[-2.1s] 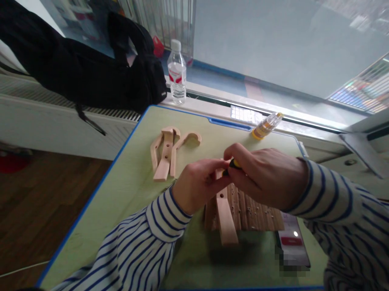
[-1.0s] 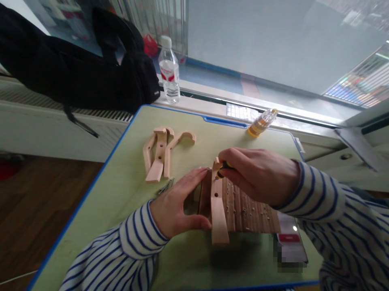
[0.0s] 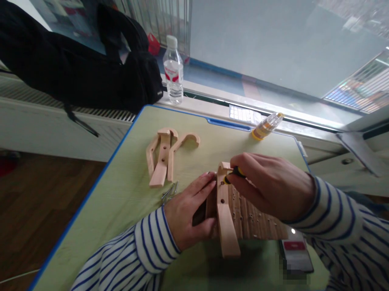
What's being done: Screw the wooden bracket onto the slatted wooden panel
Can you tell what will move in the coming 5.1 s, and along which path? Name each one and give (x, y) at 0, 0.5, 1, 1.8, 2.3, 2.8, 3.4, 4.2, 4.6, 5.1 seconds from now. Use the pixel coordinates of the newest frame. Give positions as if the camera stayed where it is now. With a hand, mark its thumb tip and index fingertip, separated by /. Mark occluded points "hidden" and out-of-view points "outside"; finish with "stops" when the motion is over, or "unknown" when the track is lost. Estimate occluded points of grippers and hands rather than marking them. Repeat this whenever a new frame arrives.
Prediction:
yellow and black screwdriver: (233, 173) (234, 172) (234, 174) (233, 175) (229, 173) (226, 172) (223, 176) (229, 174) (225, 174) (225, 173)
metal screw: (222, 183) (225, 181) (224, 182) (221, 181) (220, 176) (218, 177) stops
left hand: (214, 218)/(218, 182) (223, 220)/(219, 179) (223, 221)/(218, 180) (221, 215)/(217, 180) (216, 206)/(217, 178) stops
right hand: (233, 179)/(235, 175) (238, 178)/(235, 174) (235, 177)/(240, 174) (236, 183)/(226, 171) (232, 176)/(235, 178) (227, 171)/(228, 169) (234, 179)/(236, 183) (234, 176)/(238, 178) (229, 172)/(233, 173) (230, 170)/(233, 170)

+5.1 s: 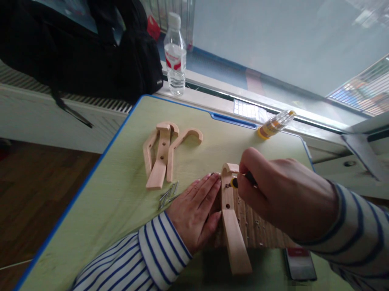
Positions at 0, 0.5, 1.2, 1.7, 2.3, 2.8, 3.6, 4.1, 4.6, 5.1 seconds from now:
yellow and black screwdriver: (238, 181) (243, 178) (242, 181) (240, 182) (242, 181) (242, 181) (240, 181) (255, 189) (307, 194) (285, 227)
left hand: (220, 214)/(224, 183) (219, 213)/(226, 182) (220, 213)/(225, 182) (220, 214)/(225, 182) (220, 215)/(226, 183) (220, 214)/(225, 183) (220, 215)/(226, 183) (220, 216)/(226, 186) (224, 221)/(228, 188) (230, 253)/(226, 201)
right hand: (244, 177)/(247, 177) (251, 181)/(257, 183) (249, 178)/(254, 180) (244, 176)/(252, 178) (250, 182)/(249, 181) (247, 180)/(249, 178) (246, 180)/(248, 178) (258, 185)/(254, 179) (327, 209)/(311, 191) (293, 248)/(283, 220)

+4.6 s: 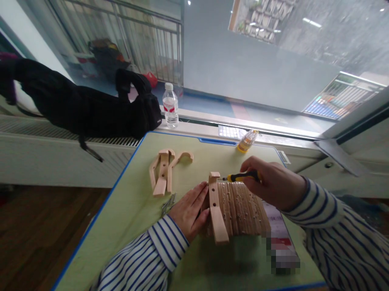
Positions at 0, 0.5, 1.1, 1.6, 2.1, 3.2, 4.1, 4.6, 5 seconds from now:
yellow and black screwdriver: (241, 175) (238, 199) (235, 197) (239, 199) (241, 199) (246, 199) hidden hidden hidden
metal screw: hidden hidden hidden hidden hidden hidden (161, 211) (163, 217) (184, 221)
left hand: (209, 211)/(210, 188) (211, 227)/(207, 194) (213, 241)/(212, 210) (214, 241)/(213, 210) (215, 243)/(213, 209) (151, 232)/(153, 228) (159, 212)/(159, 214) (158, 221)/(159, 220) (180, 220)/(181, 225)
right hand: (248, 180)/(244, 174) (249, 216)/(243, 201) (247, 222)/(246, 205) (257, 219)/(255, 205) (257, 218)/(256, 203) (243, 240)/(233, 223) (201, 215)/(194, 207) (197, 218)/(188, 209) (191, 229)/(182, 218)

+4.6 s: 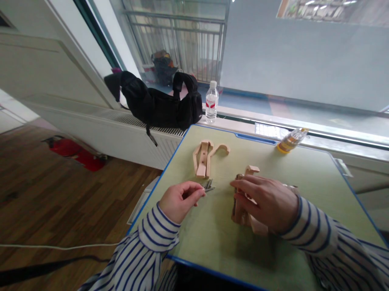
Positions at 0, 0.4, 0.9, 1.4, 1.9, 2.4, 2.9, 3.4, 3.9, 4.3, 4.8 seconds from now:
metal screw: (208, 190) (229, 194) (257, 188) (266, 193) (257, 188) (252, 188) (251, 188) hidden hidden hidden hidden
left hand: (204, 191)/(204, 192) (226, 193)/(224, 198) (247, 189)/(244, 183) (249, 210)/(256, 186) (246, 209)/(253, 180) (248, 209)/(253, 178) (247, 209)/(252, 179) (247, 208)/(252, 180) (244, 204)/(253, 181) (247, 189)/(254, 182) (247, 192)/(255, 186)
right hand: (238, 196)/(230, 188) (237, 201)/(228, 191) (265, 194)/(258, 188) (273, 192)/(267, 191) (263, 189)/(259, 190) (258, 191)/(257, 196) (256, 196)/(258, 199) (255, 198)/(257, 202) (257, 195)/(258, 201) (257, 192)/(254, 195) (259, 194)/(254, 197)

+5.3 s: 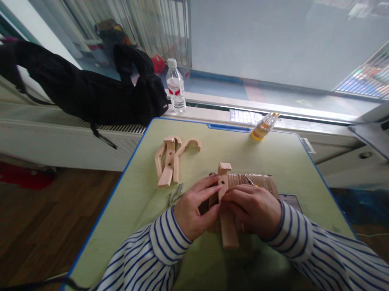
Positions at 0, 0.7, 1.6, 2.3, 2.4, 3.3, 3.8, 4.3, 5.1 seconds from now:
yellow and black screwdriver: (252, 183) (252, 183) (252, 183) (252, 183) (252, 183) (252, 183) (261, 196) (265, 194) (244, 179)
left hand: (218, 207)/(226, 189) (240, 255)/(215, 196) (236, 259)/(222, 203) unknown
right hand: (228, 202)/(225, 206) (228, 202)/(225, 205) (228, 203)/(226, 206) (228, 205)/(228, 211) (228, 205)/(228, 211) (228, 208)/(224, 206) (277, 219)/(275, 207) (284, 223)/(283, 211) (257, 198)/(252, 184)

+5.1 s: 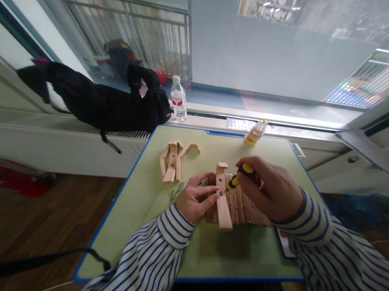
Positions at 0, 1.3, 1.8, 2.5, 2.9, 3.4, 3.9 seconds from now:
yellow and black screwdriver: (238, 177) (230, 177) (230, 177) (228, 180) (227, 179) (228, 180) (229, 176)
left hand: (217, 195)/(220, 190) (215, 195)/(217, 181) stops
right hand: (242, 178)/(239, 170) (232, 177)/(229, 171) (232, 177)/(229, 170) (227, 179)/(226, 176) (229, 184)/(222, 175) (223, 178)/(229, 174) (224, 178)/(224, 176)

